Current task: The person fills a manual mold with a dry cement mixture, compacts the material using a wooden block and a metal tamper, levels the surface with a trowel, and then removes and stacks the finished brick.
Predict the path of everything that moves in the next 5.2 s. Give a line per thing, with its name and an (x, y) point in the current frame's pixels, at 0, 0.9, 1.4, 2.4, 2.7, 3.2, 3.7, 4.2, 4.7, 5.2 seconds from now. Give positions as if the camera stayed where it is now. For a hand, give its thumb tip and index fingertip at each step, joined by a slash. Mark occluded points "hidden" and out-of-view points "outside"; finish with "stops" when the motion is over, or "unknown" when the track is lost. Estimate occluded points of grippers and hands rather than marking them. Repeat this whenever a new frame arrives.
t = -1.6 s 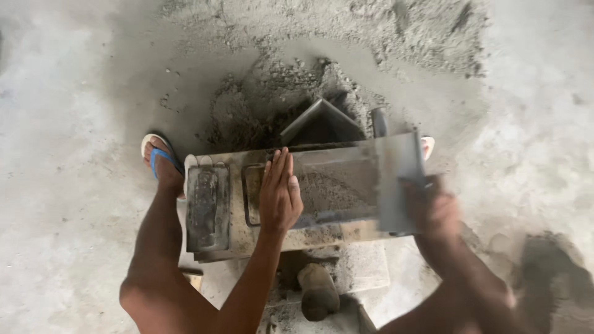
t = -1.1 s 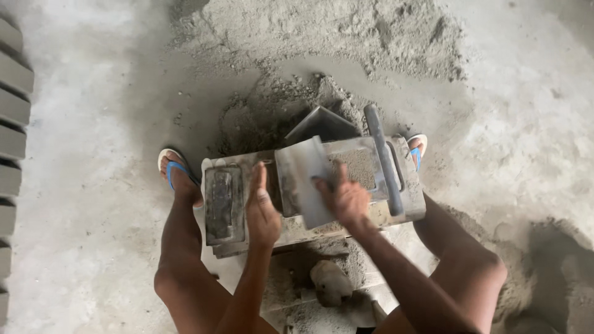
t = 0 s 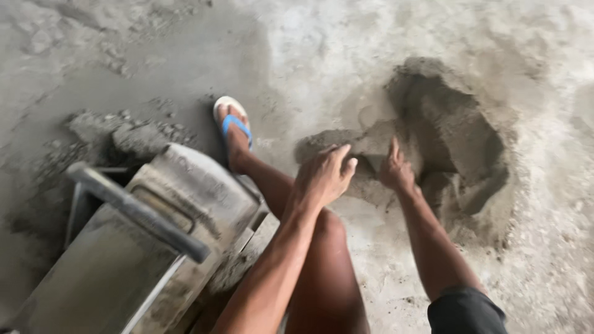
flat metal scraper: (373, 154) (375, 169) (376, 177) stops
metal brick mold with handles: (97, 269) (97, 269) (97, 269) (97, 269) (97, 269) (97, 269) (97, 269) (97, 269) (147, 272) (161, 303)
dark rectangular press block: hidden outside (81, 310) (121, 268) (102, 286) (112, 271) (121, 267) (126, 265) (141, 275) (147, 317)
metal tamper pipe: (137, 212) (137, 212) (165, 203) (149, 246) (57, 310) (114, 302) (130, 317) outside (183, 202) (183, 202)
left hand: (351, 160)/(345, 153) outside outside/(39, 329) (135, 274)/(91, 259) (95, 329)/(32, 306) (106, 320)/(44, 302) (113, 319)/(50, 302) (112, 320)/(49, 301) (43, 329)/outside outside
right hand: (387, 158)/(397, 133) outside (188, 216)/(196, 205) (166, 271)/(146, 261) outside/(37, 332) (55, 323)/(89, 309) (73, 321)/(120, 319) outside/(112, 324) (201, 190)/(205, 180) (138, 225)/(143, 223)

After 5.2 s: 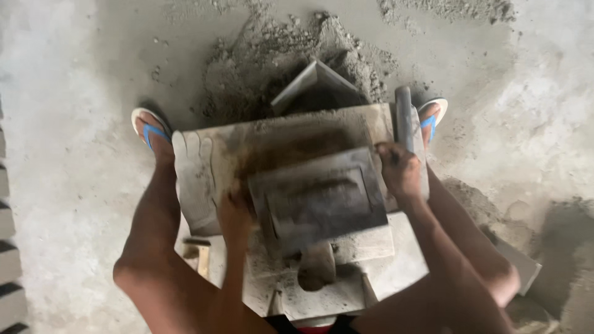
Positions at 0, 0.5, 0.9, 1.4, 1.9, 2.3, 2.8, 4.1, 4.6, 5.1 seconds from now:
metal brick mold with handles: (317, 199) (311, 187) (328, 279) (324, 250) (311, 234) stops
dark rectangular press block: (317, 202) (309, 190) (328, 288) (334, 309) (340, 293) (334, 291) (189, 189) (198, 183) stops
gray cement brick: hidden hidden hidden (327, 293) (327, 293) (327, 293) hidden (309, 206) outside outside
left hand: (238, 187)/(243, 198) (251, 130)/(242, 136) (248, 255)/(252, 272) (268, 242)/(272, 248) (344, 320)/(334, 280) (332, 302)/(317, 266) (213, 196)/(191, 194) (170, 211)/(204, 208) unknown
right hand: (378, 140)/(375, 141) (399, 182)/(386, 184) (404, 239)/(386, 247) (390, 236)/(382, 242) (381, 311)/(378, 277) (366, 303)/(361, 265) (209, 189)/(191, 168) (339, 165)/(312, 166) unknown

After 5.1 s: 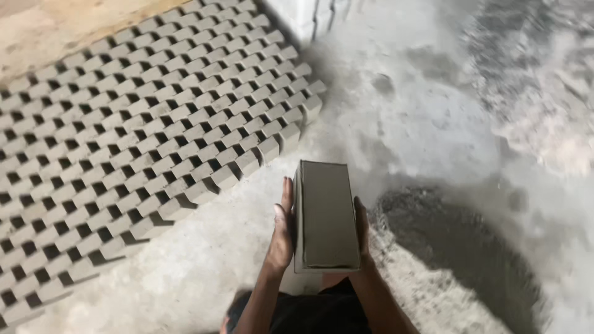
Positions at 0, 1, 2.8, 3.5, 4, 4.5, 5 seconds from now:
gray cement brick: (326, 216) (336, 132) hidden hidden hidden hidden hidden
black base plate: hidden (346, 134) (322, 107) (133, 282) outside outside outside
left hand: (278, 200)/(293, 175) (318, 116)/(310, 113) (294, 103)/(298, 102) outside/(149, 327) outside outside outside
right hand: (362, 199)/(341, 192) (337, 101)/(329, 107) (301, 70)/(294, 70) (62, 264)/(61, 264) outside outside outside

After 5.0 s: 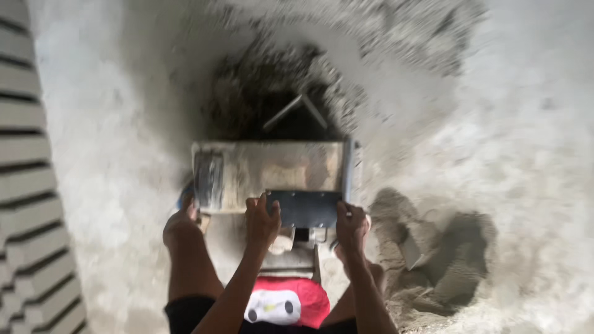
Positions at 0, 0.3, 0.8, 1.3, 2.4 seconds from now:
metal brick mold with handles: (302, 236) (302, 236) (302, 236) (302, 236) (295, 248)
black base plate: (303, 209) (299, 210) (302, 171) stops
left hand: (276, 203)/(266, 199) (283, 208)/(269, 203) (283, 163)/(265, 154) (283, 183)/(266, 175) (243, 235)/(247, 244)
right hand: (342, 205)/(342, 206) (319, 201)/(328, 197) (315, 158)/(327, 156) (315, 179)/(325, 179) (343, 234)/(342, 238)

